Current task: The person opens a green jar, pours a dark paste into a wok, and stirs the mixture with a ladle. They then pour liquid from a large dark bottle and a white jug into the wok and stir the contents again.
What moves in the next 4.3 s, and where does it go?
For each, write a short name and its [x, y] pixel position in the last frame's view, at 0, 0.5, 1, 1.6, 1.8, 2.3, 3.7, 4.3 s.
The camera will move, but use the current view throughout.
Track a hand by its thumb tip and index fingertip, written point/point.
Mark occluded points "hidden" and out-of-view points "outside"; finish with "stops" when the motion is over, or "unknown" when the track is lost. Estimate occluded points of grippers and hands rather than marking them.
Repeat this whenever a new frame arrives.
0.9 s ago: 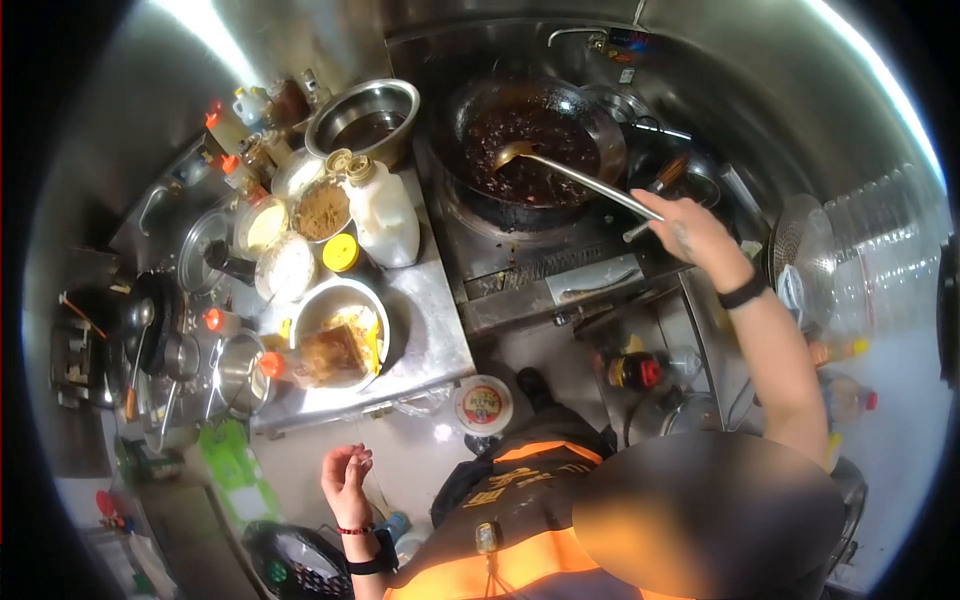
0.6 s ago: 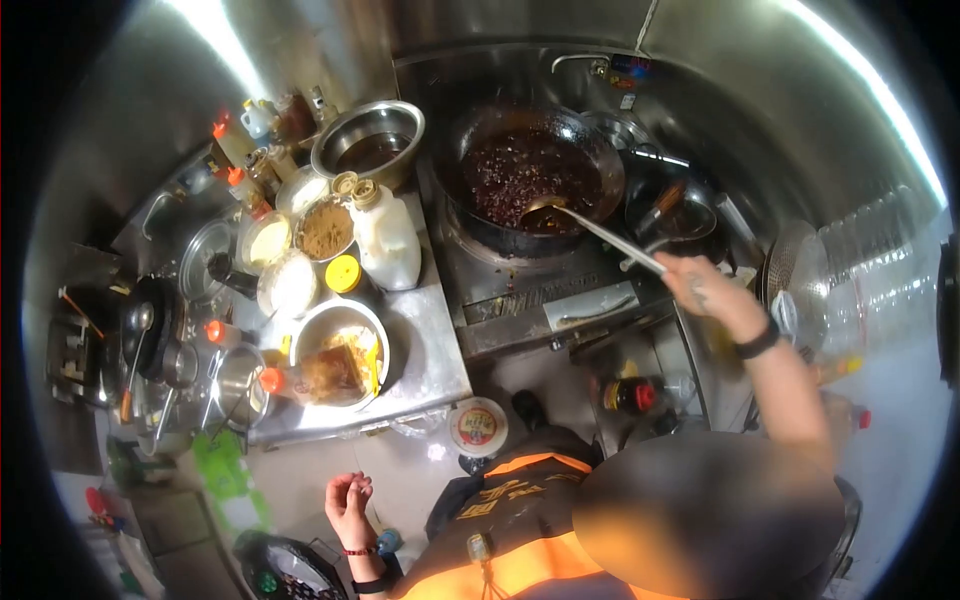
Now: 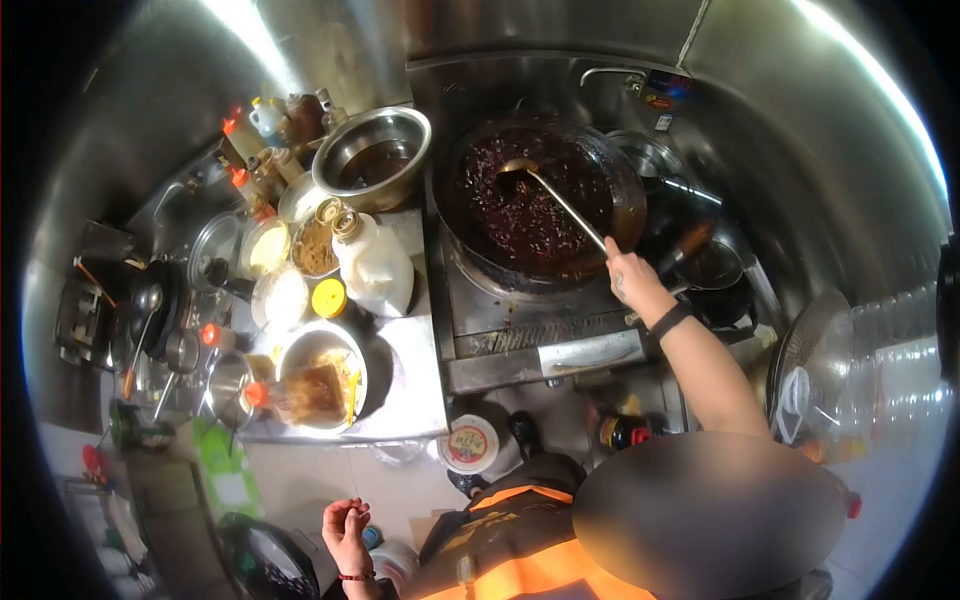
long metal ladle: [562, 204] [611, 267] [620, 286] [601, 181] [600, 192] [588, 264] [591, 283] [591, 283]
left hand: [353, 510]/[350, 505] [362, 512]/[360, 507] [350, 488]/[348, 481] [345, 516]/[343, 511] [349, 515]/[347, 510] [336, 502]/[335, 495] [350, 489]/[346, 483] [327, 511]/[322, 505]
right hand: [615, 263]/[613, 241] [644, 307]/[641, 313] [688, 362]/[684, 326] [641, 232]/[636, 217] [628, 235]/[624, 226] [652, 331]/[641, 307] [702, 179]/[705, 179] [681, 173]/[691, 163]

